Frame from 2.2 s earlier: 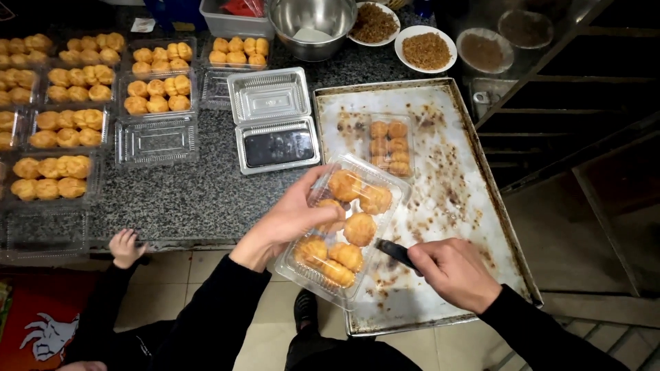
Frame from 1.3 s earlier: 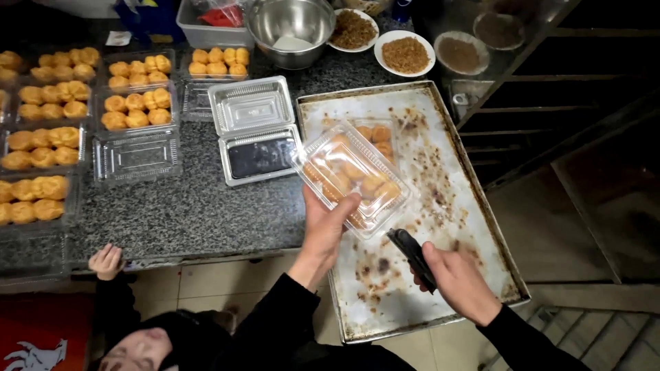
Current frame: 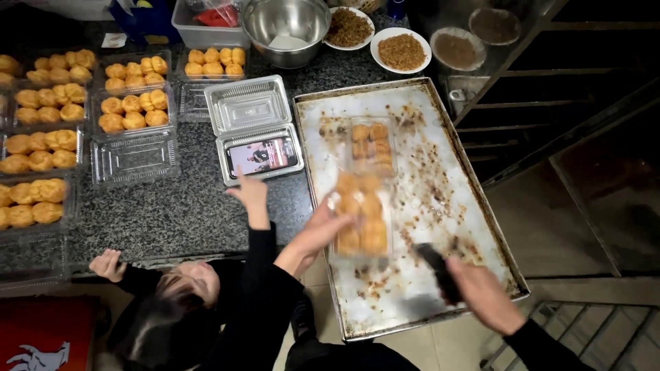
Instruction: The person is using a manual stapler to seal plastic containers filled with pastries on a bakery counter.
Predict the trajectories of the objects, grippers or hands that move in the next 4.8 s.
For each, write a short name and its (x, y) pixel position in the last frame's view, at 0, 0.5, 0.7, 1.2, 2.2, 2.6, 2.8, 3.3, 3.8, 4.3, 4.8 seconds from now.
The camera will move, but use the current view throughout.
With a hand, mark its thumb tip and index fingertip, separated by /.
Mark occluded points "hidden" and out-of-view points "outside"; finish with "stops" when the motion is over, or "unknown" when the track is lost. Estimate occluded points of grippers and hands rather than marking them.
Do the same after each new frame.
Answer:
black stapler: (438, 271) (495, 265) (488, 262) (470, 259) (459, 230) (420, 223) stops
clear plastic box of pastries: (360, 215) (378, 258) (387, 261) (396, 267) (385, 252) (368, 248) (373, 248) (379, 138) (373, 137) stops
left hand: (360, 218)/(329, 191) (391, 242)/(384, 225) (413, 226)/(404, 226) (428, 245)/(424, 249) (367, 243)/(357, 262) (363, 265)/(359, 272) (359, 254)/(348, 259) (365, 150)/(346, 130) (365, 145)/(343, 137) (314, 175)/(300, 159) (308, 187)/(293, 173)
right hand: (453, 257)/(441, 295) (487, 246)/(470, 286) (483, 251)/(477, 284) (457, 255)/(479, 280) (443, 239)/(461, 238) (400, 217)/(401, 203) (394, 229)/(392, 219) (397, 156)/(407, 148) (409, 144)/(414, 145) (420, 143)/(433, 134) (419, 161)/(427, 153)

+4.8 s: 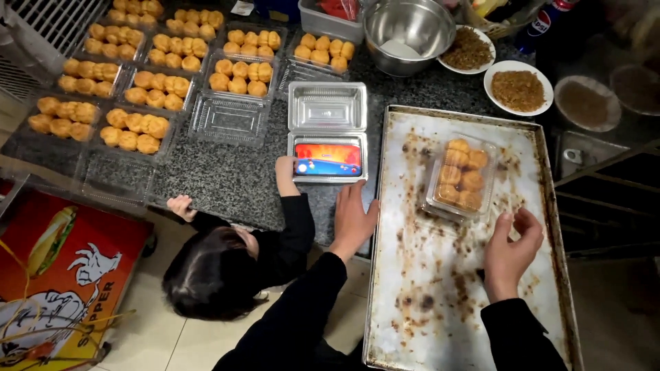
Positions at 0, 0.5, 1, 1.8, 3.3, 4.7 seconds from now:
smartphone: (328, 160) (328, 160) (328, 163) (367, 161) (463, 210) (416, 239)
left hand: (375, 200)/(364, 180) (330, 184)/(335, 146) (317, 188)/(320, 140) (347, 192)/(354, 141) (441, 226)/(435, 151) (412, 226)/(393, 195)
right hand: (509, 216)/(520, 211) (515, 227)/(529, 219) (519, 236)/(530, 229) (425, 215)/(450, 197) (528, 209)/(473, 204) (447, 230)/(413, 223)

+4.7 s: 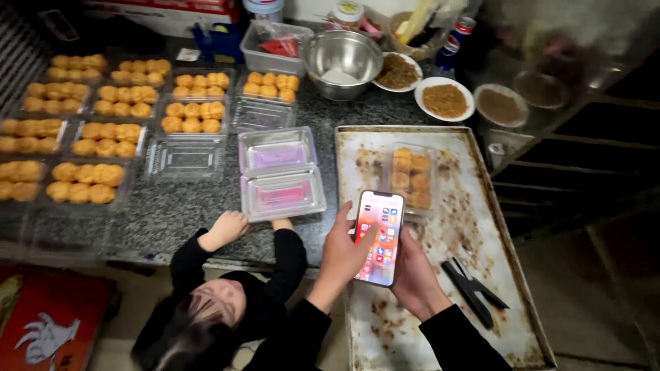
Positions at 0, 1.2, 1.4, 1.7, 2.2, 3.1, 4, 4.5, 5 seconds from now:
smartphone: (377, 238) (295, 249) (296, 247) (291, 253) (297, 254) (269, 271) (289, 257) (297, 254) (309, 246)
left hand: (372, 227)/(351, 202) (275, 266)/(274, 247) (292, 293)/(292, 279) (281, 275)/(278, 255) (283, 269)/(282, 254) (327, 327)/(331, 307) (308, 312)/(307, 291) (306, 285)/(269, 260) (306, 287)/(290, 260)
right hand: (403, 225)/(374, 225) (309, 230)/(286, 243) (313, 229)/(287, 247) (305, 234)/(283, 250) (309, 232)/(289, 247) (276, 255)/(276, 269) (298, 251)/(290, 252) (308, 247)/(297, 245) (327, 229)/(309, 240)

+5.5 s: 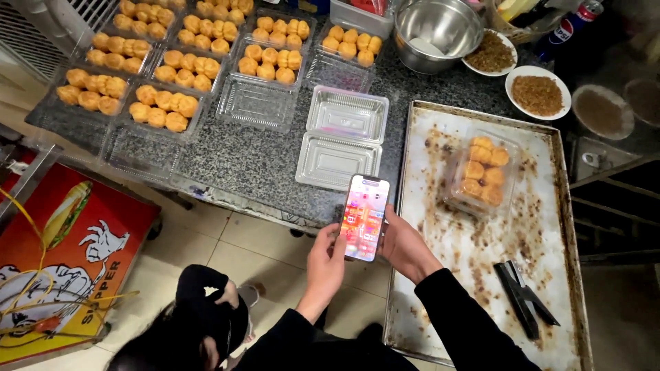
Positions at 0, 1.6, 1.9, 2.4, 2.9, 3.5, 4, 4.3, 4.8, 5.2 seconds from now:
clear plastic box of pastries: (484, 171) (484, 171) (484, 171) (484, 171) (484, 171) (475, 186) outside hidden hidden outside
clear plastic box of pastries: hidden (471, 203) (471, 203) hidden hidden (454, 218) outside outside outside outside
smartphone: (364, 217) (265, 165) (352, 126) (450, 97) (452, 106) (464, 103) stops
left hand: (344, 238)/(340, 228) (280, 193)/(250, 146) (352, 159)/(346, 117) (442, 113)/(446, 80) (441, 98)/(459, 78) (456, 186)/(440, 179) outside unknown
right hand: (388, 200)/(362, 210) (395, 209)/(381, 210) (450, 246)/(438, 241) unknown

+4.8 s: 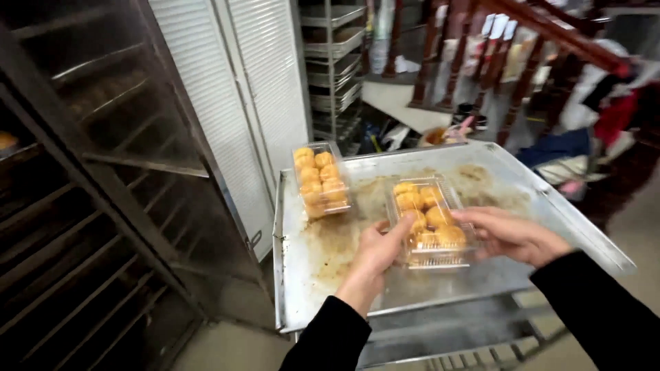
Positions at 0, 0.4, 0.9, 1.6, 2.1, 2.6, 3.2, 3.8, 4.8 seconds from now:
clear plastic box of pastries: (428, 217) (386, 170) (376, 166) hidden hidden hidden hidden hidden hidden
clear plastic box of pastries: (436, 256) (392, 202) (383, 196) hidden hidden hidden hidden hidden hidden
left hand: (413, 213)/(385, 222) (364, 252)/(360, 240) (307, 299)/(312, 284) outside outside outside outside outside outside
right hand: (449, 214)/(440, 218) (405, 166)/(400, 172) (406, 149)/(401, 163) outside outside outside outside outside outside

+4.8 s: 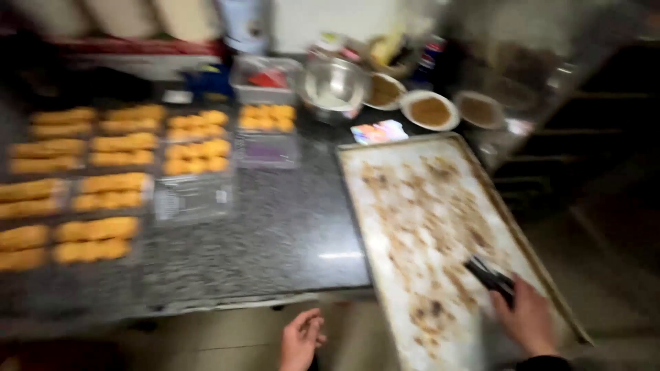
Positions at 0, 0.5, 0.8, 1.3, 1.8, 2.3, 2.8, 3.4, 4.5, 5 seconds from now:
black stapler: (493, 280) (455, 270) (429, 262) (389, 251) (347, 279) (338, 307) (316, 296) (312, 291) (332, 300) (312, 288)
clear plastic box of pastries: (267, 118) (267, 118) (267, 118) (291, 201) (273, 243) (293, 248) (295, 254) (296, 255) (288, 231) (288, 231)
left hand: (317, 318)/(320, 310) (287, 196)/(285, 183) (296, 187)/(292, 162) (262, 266)/(266, 266) (253, 231)/(254, 214) (295, 254)/(302, 232) (298, 267)/(305, 246) (298, 267)/(305, 246) (275, 264)/(266, 256) (300, 273)/(302, 279)

